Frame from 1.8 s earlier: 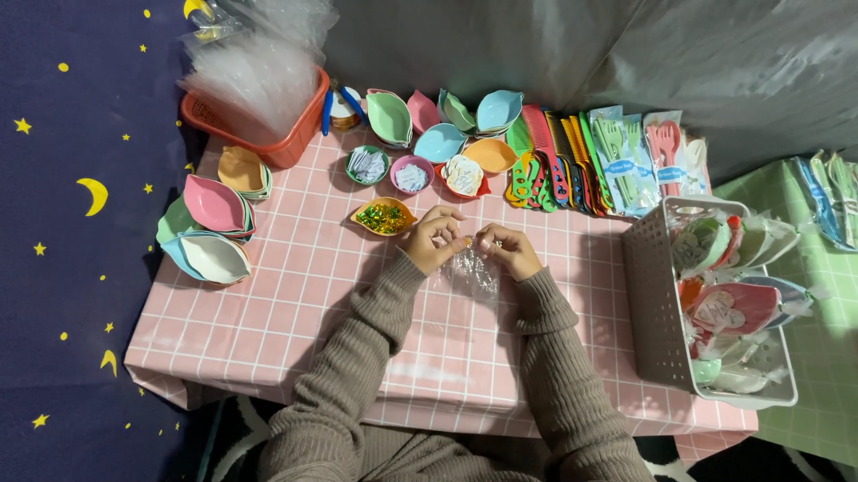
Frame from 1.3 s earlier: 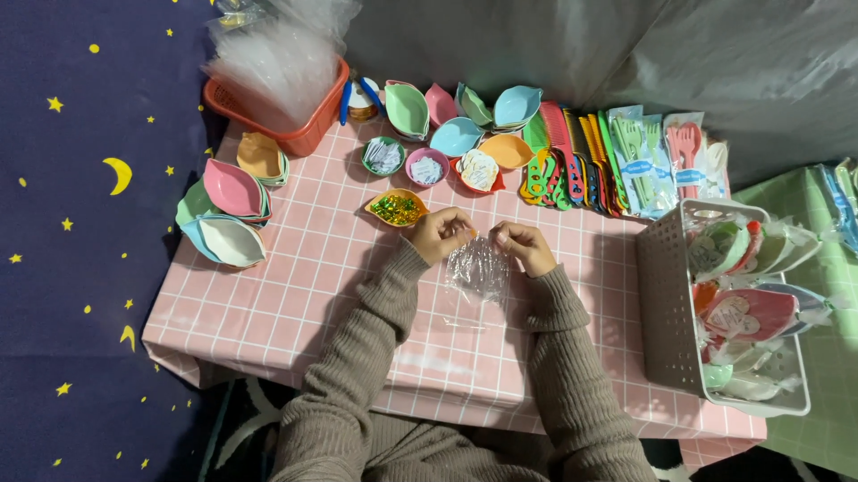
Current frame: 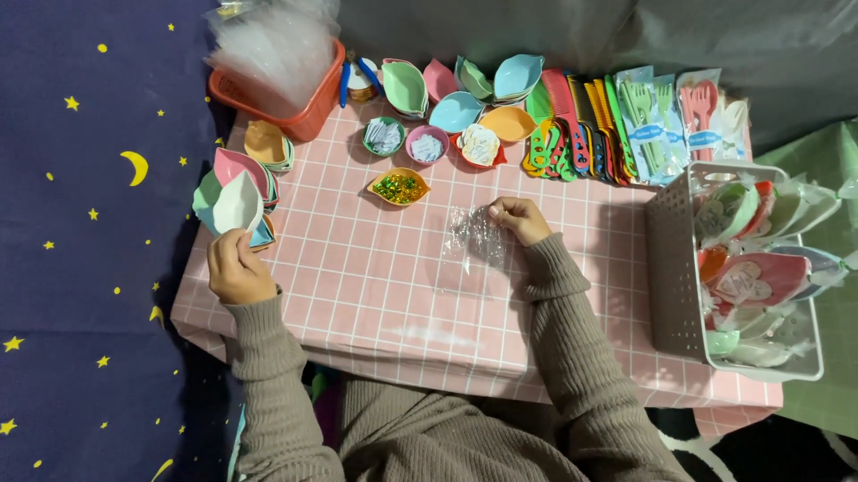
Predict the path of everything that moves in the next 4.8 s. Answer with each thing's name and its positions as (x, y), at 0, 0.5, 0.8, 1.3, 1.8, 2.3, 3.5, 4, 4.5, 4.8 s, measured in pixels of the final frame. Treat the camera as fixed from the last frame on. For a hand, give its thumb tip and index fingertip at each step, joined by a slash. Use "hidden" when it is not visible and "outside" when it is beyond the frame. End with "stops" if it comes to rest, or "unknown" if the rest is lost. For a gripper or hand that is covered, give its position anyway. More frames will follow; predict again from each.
clear plastic bag: (472, 244) (480, 242) (480, 239) (480, 249) (482, 260) (476, 253) (468, 246) (471, 248) (474, 247) (479, 247)
white leaf-shaped dish: (237, 205) (413, 185) (473, 177) (469, 198) (464, 222) (475, 185) (459, 184) (459, 186) (456, 184) (462, 190)
left hand: (244, 235)/(249, 235) (405, 197)/(385, 207) (470, 195)/(445, 188) (456, 186)/(451, 161) (454, 194)/(465, 191) (456, 194)/(462, 165) (453, 191)/(437, 163) (445, 187)/(435, 160) (441, 185)/(432, 160) (448, 189)/(442, 161)
right hand: (485, 207)/(486, 220) (485, 213)/(491, 223) (486, 220)/(496, 227) (478, 217)/(486, 222) (474, 225)/(483, 228) (474, 222)/(481, 222) (469, 219)/(474, 220) (476, 215)/(483, 216) (477, 216)/(482, 217) (484, 208)/(490, 209)

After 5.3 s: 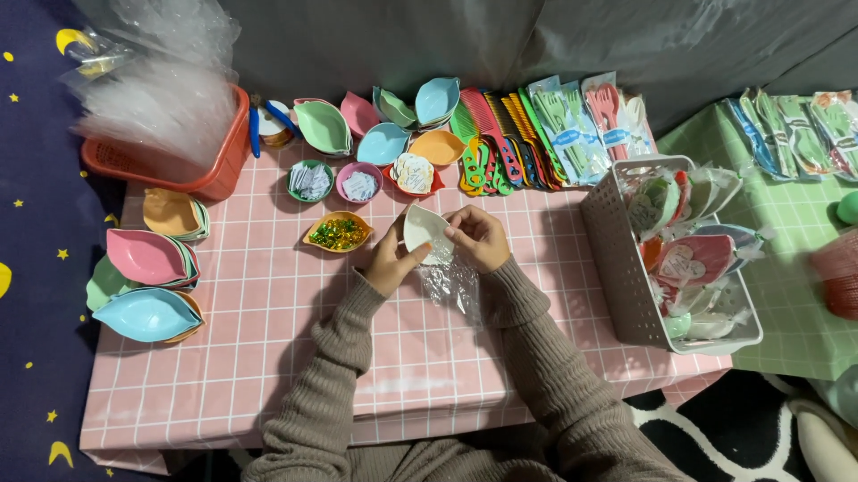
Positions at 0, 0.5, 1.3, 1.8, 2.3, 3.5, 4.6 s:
clear plastic bag: (450, 281) (447, 284) (443, 287) (447, 282) (433, 286) (396, 283) (405, 281)
left hand: (428, 247)/(412, 206) (422, 239)/(424, 241) (428, 231)/(434, 223) (415, 228)/(414, 204) (409, 227)/(414, 207) (406, 233)/(412, 214) (411, 234)/(414, 214)
right hand: (441, 230)/(450, 227) (448, 227)/(450, 206) (454, 236)/(449, 201) (462, 230)/(462, 218) (454, 231)/(458, 237) (421, 181)/(422, 166) (442, 148)/(448, 148)

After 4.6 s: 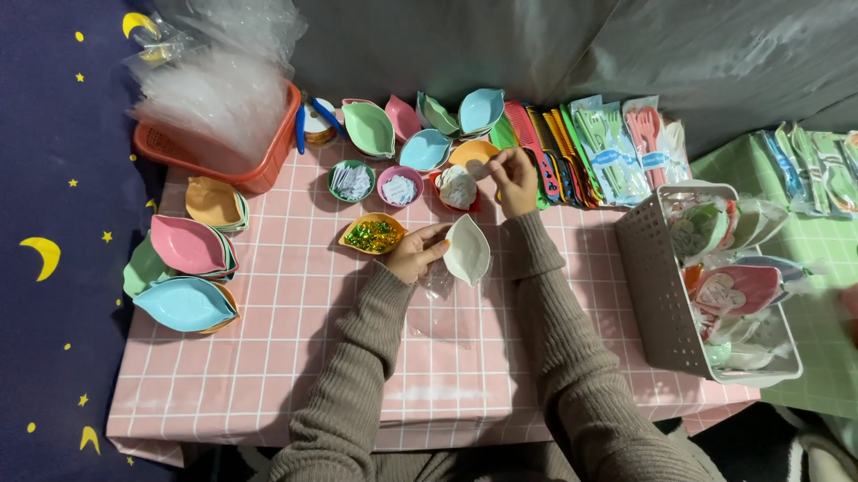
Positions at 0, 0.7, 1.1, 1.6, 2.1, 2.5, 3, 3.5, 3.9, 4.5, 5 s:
white leaf-shaped dish: (466, 250) (466, 250) (464, 249) (464, 244) (468, 251) (469, 262) (466, 263) (465, 266) (457, 273) (455, 284) (444, 296)
small white printed paper tag: (479, 169) (465, 233) (465, 229) (461, 251) (468, 257) (467, 268) (463, 270) (462, 272) (453, 282) (450, 290) (442, 305)
left hand: (452, 241)/(454, 222) (453, 243)/(452, 224) (449, 237)/(448, 221) (447, 236)/(448, 220) (451, 236)/(455, 222) (456, 241)/(461, 231) (451, 237)/(454, 226) (454, 242)/(450, 242) (450, 235)/(445, 236) (444, 229)/(436, 231) (443, 230)/(436, 232)
right hand: (489, 158)/(495, 158) (479, 227)/(477, 223) (474, 230)/(478, 231) (488, 232)/(482, 220) (485, 255)/(479, 205) (484, 250)/(475, 221) (484, 272)/(468, 221) (477, 258)/(464, 223) (468, 257)/(456, 230) (468, 251)/(470, 245) (464, 248)/(466, 248)

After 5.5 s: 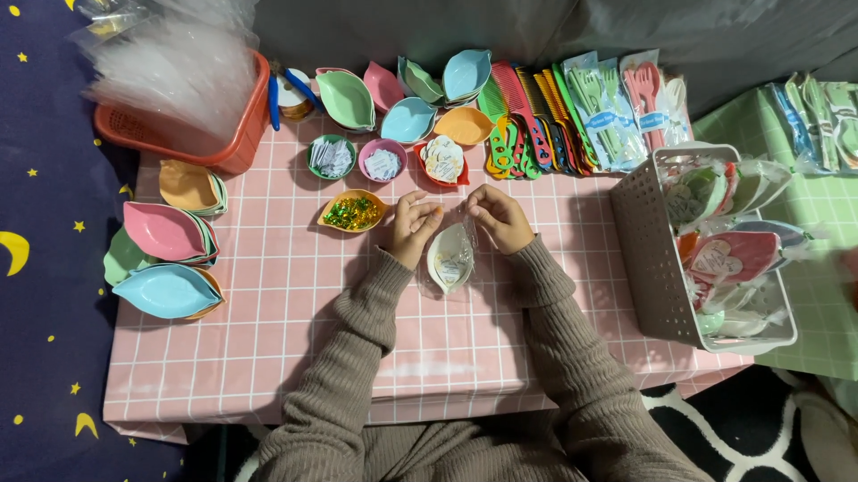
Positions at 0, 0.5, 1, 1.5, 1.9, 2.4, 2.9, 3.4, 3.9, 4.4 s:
small white printed paper tag: (450, 269) (442, 262) (441, 252) (443, 258) (441, 265) (450, 265) (450, 267) (450, 264) (446, 271) (450, 276)
left hand: (439, 210)/(424, 192) (458, 230)/(455, 215) (451, 219)/(447, 207) (447, 213)/(446, 212) (448, 219)/(447, 215) (451, 218)/(451, 214) (443, 217)/(438, 219) (443, 216)/(439, 210) stops
right hand: (467, 204)/(466, 204) (473, 206)/(471, 186) (460, 198)/(448, 198) (459, 205)/(447, 217) (452, 216)/(441, 216) (456, 214)/(448, 215) (444, 224)/(439, 229) (451, 220)/(445, 228) (442, 227)/(439, 228) (446, 231)/(444, 231)

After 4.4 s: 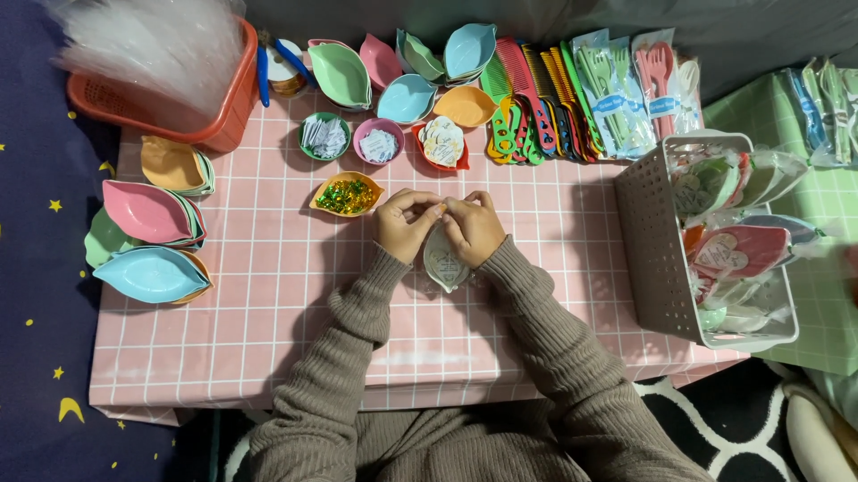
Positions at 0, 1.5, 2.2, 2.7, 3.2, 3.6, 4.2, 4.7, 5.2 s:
clear plastic bag: (444, 254) (448, 259) (465, 247) (466, 247) (468, 249) (468, 250) (466, 245) (477, 225) (476, 223)
white leaf-shaped dish: (444, 257) (449, 261) (465, 247) (466, 247) (468, 251) (468, 251) (466, 248) (477, 230) (476, 227)
small white printed paper tag: (445, 265) (452, 270) (468, 255) (469, 255) (471, 258) (471, 259) (466, 254) (477, 236) (476, 234)
gold twist tie: hidden hidden hidden hidden hidden (351, 186) (410, 191) (469, 180) (472, 186)
left hand: (442, 206)/(442, 199) (437, 208)/(439, 202) (356, 188)/(361, 185) (356, 189)/(357, 187) (352, 183)/(353, 183) (355, 184)/(355, 179) (412, 189)/(411, 183) (453, 181)/(466, 175) (451, 192)/(466, 191)
right hand: (442, 218)/(441, 218) (448, 219)/(442, 220) (465, 204)/(463, 210) (465, 205)/(463, 210) (465, 208)/(462, 212) (466, 208)/(463, 214) (468, 204)/(461, 212) (483, 191)/(471, 175) (474, 186)/(478, 182)

